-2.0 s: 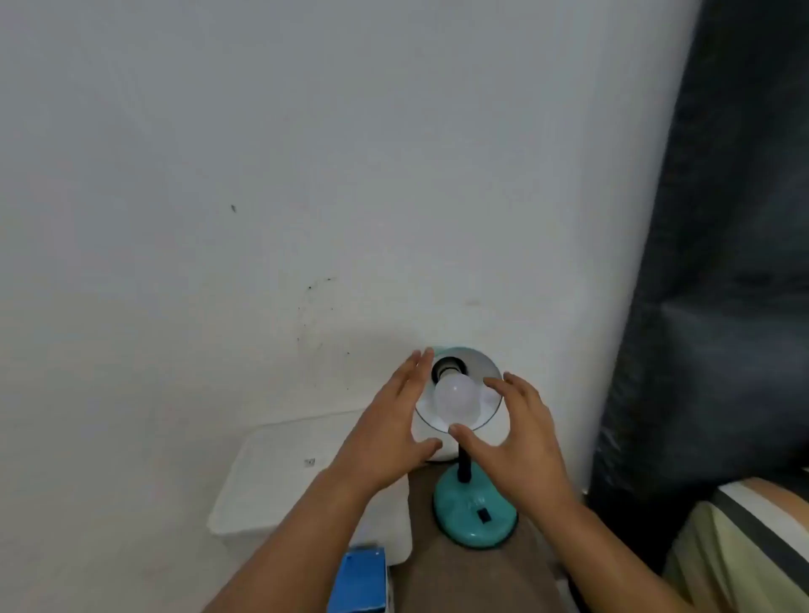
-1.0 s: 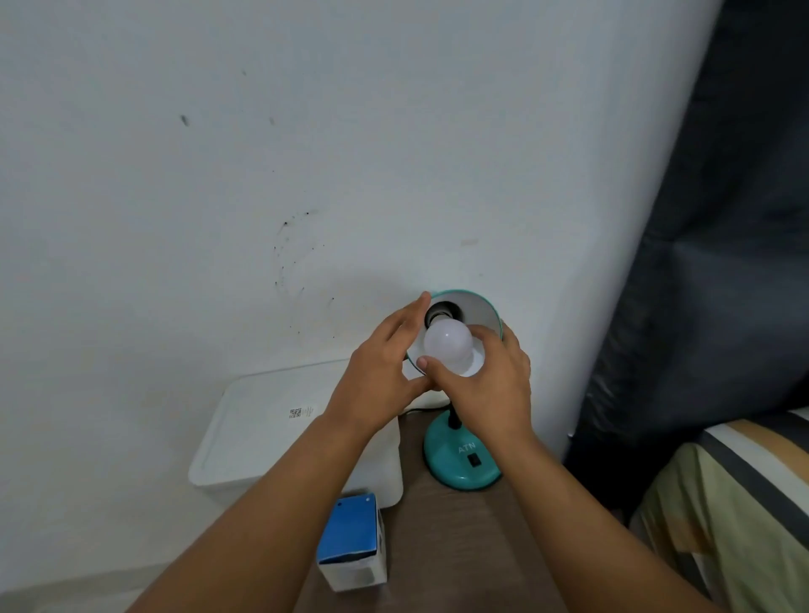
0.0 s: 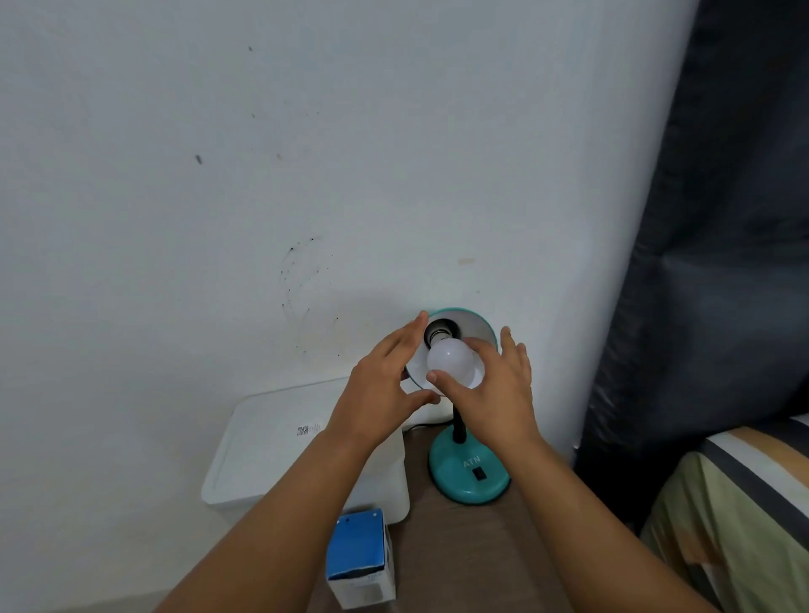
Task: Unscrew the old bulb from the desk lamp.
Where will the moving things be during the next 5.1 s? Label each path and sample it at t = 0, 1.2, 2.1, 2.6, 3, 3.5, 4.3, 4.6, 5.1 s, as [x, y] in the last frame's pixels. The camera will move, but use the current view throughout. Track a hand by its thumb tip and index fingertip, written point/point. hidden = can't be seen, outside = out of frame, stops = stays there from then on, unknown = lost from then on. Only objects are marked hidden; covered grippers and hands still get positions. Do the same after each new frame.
right hand: [433, 371]/[464, 330] [436, 373]/[469, 327] [430, 373]/[472, 328] [431, 376]/[462, 336] [427, 376]/[461, 337] [432, 378]/[457, 336] [438, 383]/[470, 339] [440, 382]/[463, 345] [435, 378]/[465, 355]

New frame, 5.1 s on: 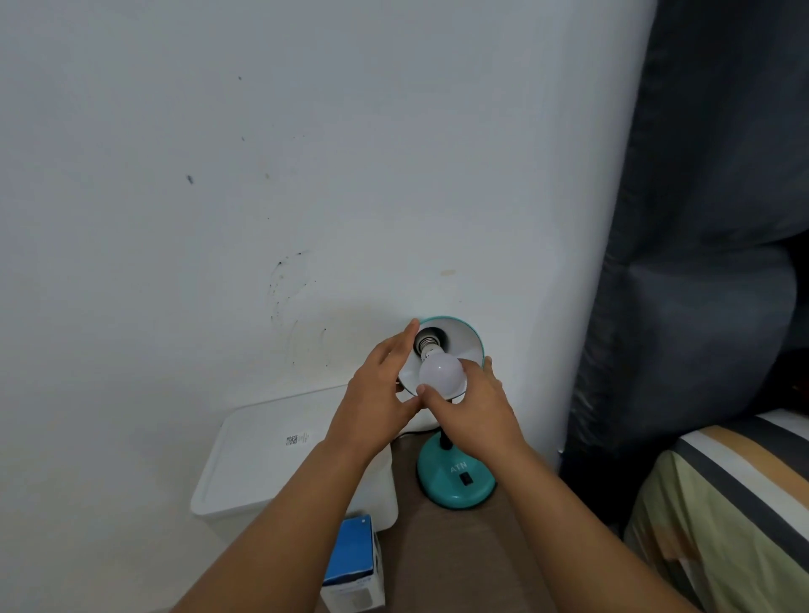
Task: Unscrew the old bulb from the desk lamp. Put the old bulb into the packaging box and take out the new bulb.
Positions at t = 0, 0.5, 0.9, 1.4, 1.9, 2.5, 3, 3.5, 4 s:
white light bulb: [440, 370] [445, 370] [470, 405] [486, 562] [450, 565] [439, 562] [426, 570] stops
left hand: [429, 391]/[413, 318] [425, 398]/[410, 319] [417, 410]/[383, 338] [454, 584]/[430, 522] outside/[431, 595] outside outside/[309, 579] [343, 586]/[322, 534] [339, 577]/[301, 512]
right hand: [419, 384]/[448, 362] [440, 390]/[458, 342] [457, 424]/[488, 374] [475, 566]/[493, 516] [443, 581]/[459, 535] [437, 587]/[457, 527] [392, 565]/[389, 525] [366, 555]/[363, 523] [355, 503]/[355, 499]

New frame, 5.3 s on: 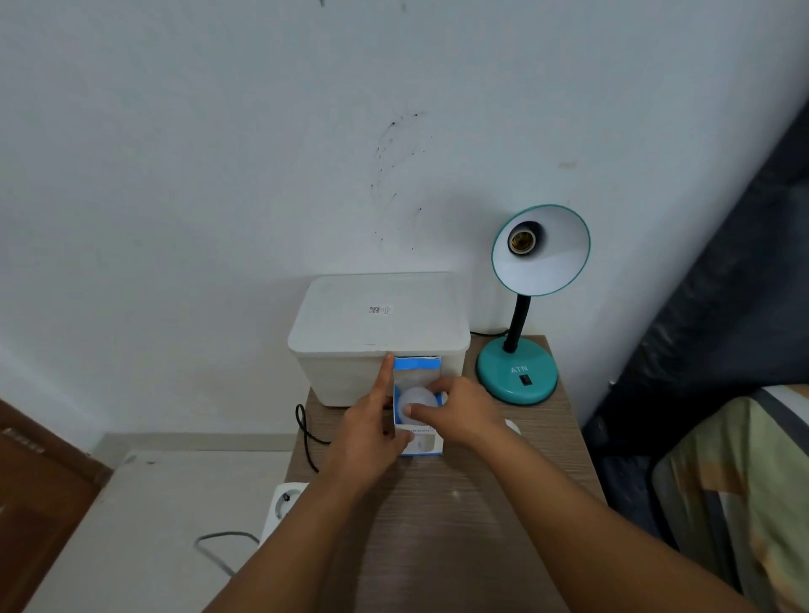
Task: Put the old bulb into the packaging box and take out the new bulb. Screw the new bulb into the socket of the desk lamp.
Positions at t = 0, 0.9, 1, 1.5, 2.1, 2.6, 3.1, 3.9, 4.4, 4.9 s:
white light bulb: [416, 403] [495, 427] [497, 429] [498, 447] [524, 450] [566, 336] [548, 262] [542, 252] [540, 251] [531, 259]
left hand: [409, 427]/[383, 352] [401, 434]/[400, 393] [400, 434]/[402, 403] [425, 424]/[408, 420] [423, 412]/[406, 403] [477, 352]/[466, 316] [521, 295]/[515, 205] [517, 287]/[517, 208] stops
right hand: [407, 405]/[424, 389] [497, 432]/[507, 407] [499, 436]/[508, 409] [497, 458]/[507, 429] [534, 455]/[537, 421] [532, 367]/[573, 321] [525, 285]/[558, 247] [527, 273]/[549, 235] [525, 271]/[550, 234] [520, 280]/[542, 241]

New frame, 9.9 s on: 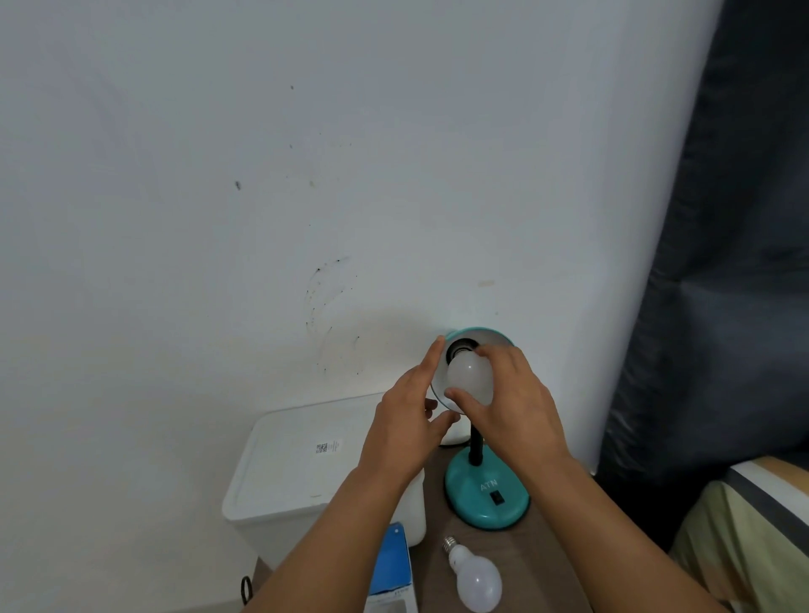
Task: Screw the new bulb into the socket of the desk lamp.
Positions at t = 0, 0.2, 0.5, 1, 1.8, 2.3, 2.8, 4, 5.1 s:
right hand: [453, 389]/[477, 348] [448, 394]/[465, 346] [463, 386]/[482, 349] [458, 393]/[469, 347] [463, 393]/[464, 344] [455, 394]/[461, 344] [457, 392]/[463, 348] [455, 396]/[477, 348] [457, 394]/[482, 346]

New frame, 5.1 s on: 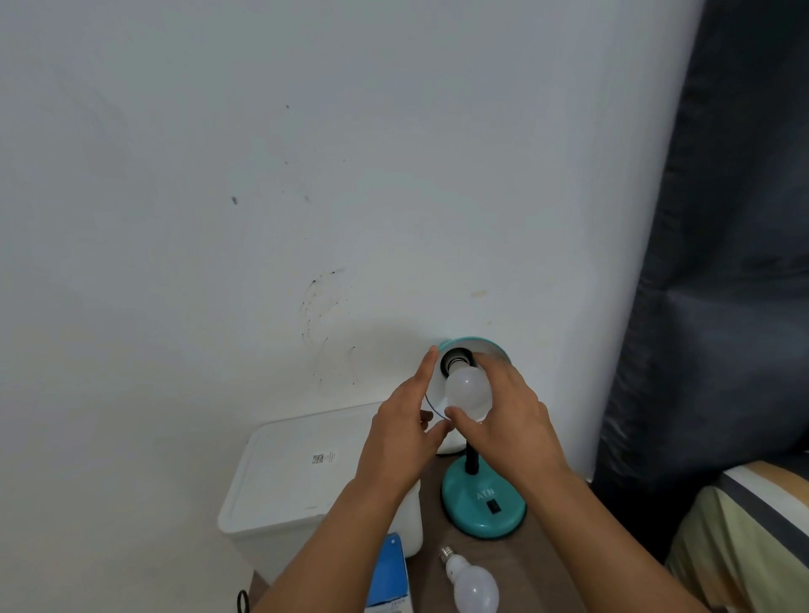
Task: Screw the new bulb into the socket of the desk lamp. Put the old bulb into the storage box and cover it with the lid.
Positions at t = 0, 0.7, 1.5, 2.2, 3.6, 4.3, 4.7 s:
white storage box lid: [321, 465] [321, 465] [321, 465] [321, 465] outside outside outside
left hand: [453, 418]/[433, 345] [455, 418]/[432, 345] [453, 425]/[429, 347] [311, 499]/[285, 456] outside outside outside
right hand: [451, 403]/[475, 356] [453, 404]/[479, 362] [457, 397]/[485, 368] [387, 517]/[408, 451] outside/[454, 557] outside outside

